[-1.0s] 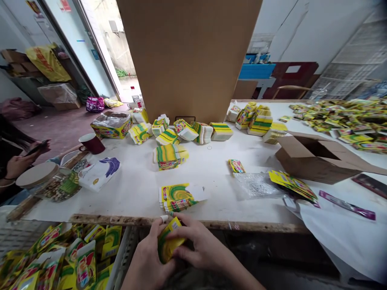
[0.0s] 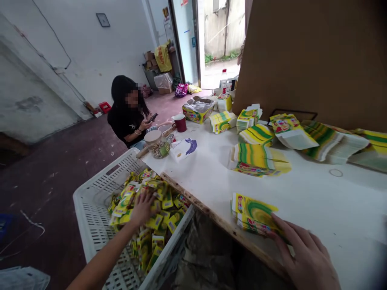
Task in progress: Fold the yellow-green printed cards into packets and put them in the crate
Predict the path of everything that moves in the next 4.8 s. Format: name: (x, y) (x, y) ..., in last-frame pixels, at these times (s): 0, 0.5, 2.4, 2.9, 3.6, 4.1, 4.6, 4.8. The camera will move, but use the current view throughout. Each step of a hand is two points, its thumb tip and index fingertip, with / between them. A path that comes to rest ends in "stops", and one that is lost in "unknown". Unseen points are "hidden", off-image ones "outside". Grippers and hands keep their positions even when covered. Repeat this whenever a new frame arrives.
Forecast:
yellow-green printed card packet: (256, 212) (256, 212) (233, 231) (238, 229) (249, 244) (261, 273) (248, 258) (244, 253)
left hand: (155, 208)/(154, 196) (146, 221)/(144, 216) (219, 228)/(247, 223) (239, 227)/(238, 222) (260, 285)/(242, 213) outside/(269, 252) (261, 269)/(254, 232) (256, 272)/(250, 240)

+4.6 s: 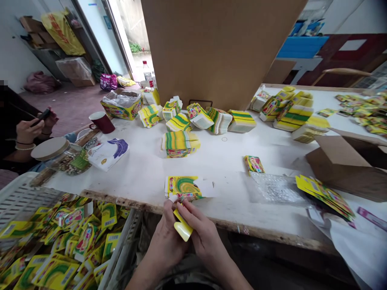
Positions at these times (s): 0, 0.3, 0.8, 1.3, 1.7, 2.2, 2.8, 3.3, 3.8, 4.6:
yellow-green printed card packet: (184, 186) (184, 186) (184, 186) (185, 185) (179, 193) (147, 224) (163, 222) (175, 234) (185, 234) (176, 231)
left hand: (185, 227)/(177, 203) (181, 233)/(175, 211) (176, 236)/(166, 209) unknown
right hand: (190, 223)/(180, 203) (189, 229)/(180, 211) (184, 234)/(186, 199) (196, 193)/(194, 189) (193, 203)/(199, 200) (157, 265)/(174, 247) (172, 235)/(176, 235) (184, 241)/(174, 228) (186, 219)/(180, 199) (183, 242)/(177, 225)

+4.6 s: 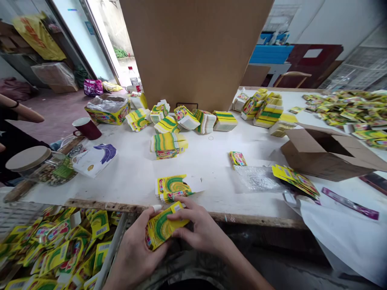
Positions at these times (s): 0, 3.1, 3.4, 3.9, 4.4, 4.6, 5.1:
yellow-green printed card packet: (174, 185) (172, 211) (166, 220) (60, 233) hidden hidden hidden
yellow-green printed card packet: hidden (175, 183) (175, 183) (175, 184) (173, 183) (155, 209) (150, 211)
left hand: (166, 236)/(157, 210) (176, 220)/(163, 200) (166, 231)/(157, 205) (50, 245)/(95, 213) (144, 208)/(153, 202) (148, 218)/(155, 205) (127, 217)/(152, 201)
right hand: (173, 235)/(168, 219) (177, 215)/(170, 196) (176, 232)/(168, 221) (187, 190)/(186, 184) (186, 191)/(189, 187) (173, 216)/(176, 206) (162, 231)/(165, 217)

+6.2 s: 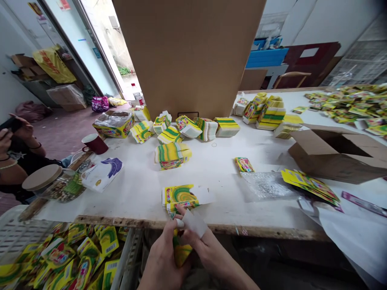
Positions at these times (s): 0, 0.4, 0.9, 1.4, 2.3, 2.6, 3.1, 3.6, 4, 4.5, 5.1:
yellow-green printed card packet: (184, 241) (173, 237) (174, 240) (55, 250) hidden hidden hidden hidden hidden hidden hidden
yellow-green printed card packet: (181, 195) (181, 195) (181, 195) (181, 193) (156, 235) (164, 234) (182, 239) (172, 241) (172, 240) (173, 239) (42, 272)
left hand: (186, 250)/(180, 221) (178, 244)/(167, 219) (175, 250)/(162, 222) (72, 268)/(91, 252) (150, 241)/(167, 222) (134, 245)/(143, 213) (184, 250)/(171, 220) (184, 253)/(173, 225) (174, 252)/(166, 225) (177, 257)/(170, 223) (71, 261)/(110, 235)
right hand: (182, 233)/(176, 209) (184, 242)/(172, 226) (180, 255)/(175, 214) (194, 201)/(191, 196) (171, 255)/(167, 240) (188, 228)/(183, 228) (190, 228)/(186, 201) (180, 257)/(165, 229) (184, 247)/(173, 236) (183, 245)/(175, 226) (193, 204)/(187, 193)

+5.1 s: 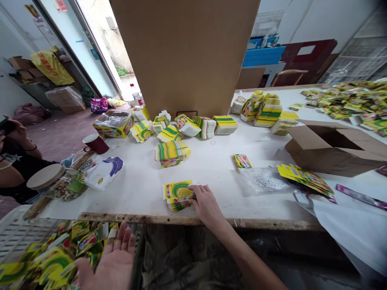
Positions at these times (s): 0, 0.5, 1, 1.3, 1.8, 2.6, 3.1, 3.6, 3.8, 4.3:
yellow-green printed card packet: (181, 191) (181, 189) (183, 189) (175, 197) (155, 220) (180, 229) (171, 226) (175, 233) (177, 229) (56, 244)
left hand: (78, 253)/(114, 230) (155, 222)/(158, 216) (161, 226)/(166, 220) (164, 229)/(166, 213) (128, 228)/(157, 209) (188, 245)/(172, 212) (185, 244)/(181, 219) (179, 246)/(169, 218) (183, 243)/(169, 216) (108, 234)/(129, 219)
right hand: (193, 200)/(188, 189) (194, 197)/(190, 191) (194, 199)/(192, 192) (189, 213)/(190, 205) (165, 250)/(168, 220) (190, 229)/(193, 193) (176, 247)/(169, 211) (185, 242)/(176, 235) (183, 236)/(180, 203) (195, 199)/(193, 195)

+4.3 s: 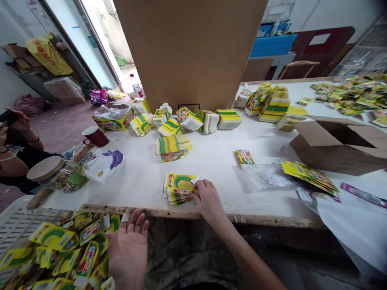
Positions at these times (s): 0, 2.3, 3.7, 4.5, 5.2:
yellow-green printed card packet: (183, 184) (165, 214) (175, 219) (39, 241) hidden
yellow-green printed card packet: hidden (180, 183) (180, 183) (180, 183) (162, 224)
left hand: (107, 228)/(129, 212) (152, 215)/(161, 206) (179, 228)/(171, 209) (69, 256)/(110, 218) (145, 233)/(166, 210)
right hand: (195, 194)/(192, 190) (172, 228)/(173, 220) (188, 223)/(178, 209) (193, 192)/(192, 184) (164, 255)/(171, 228)

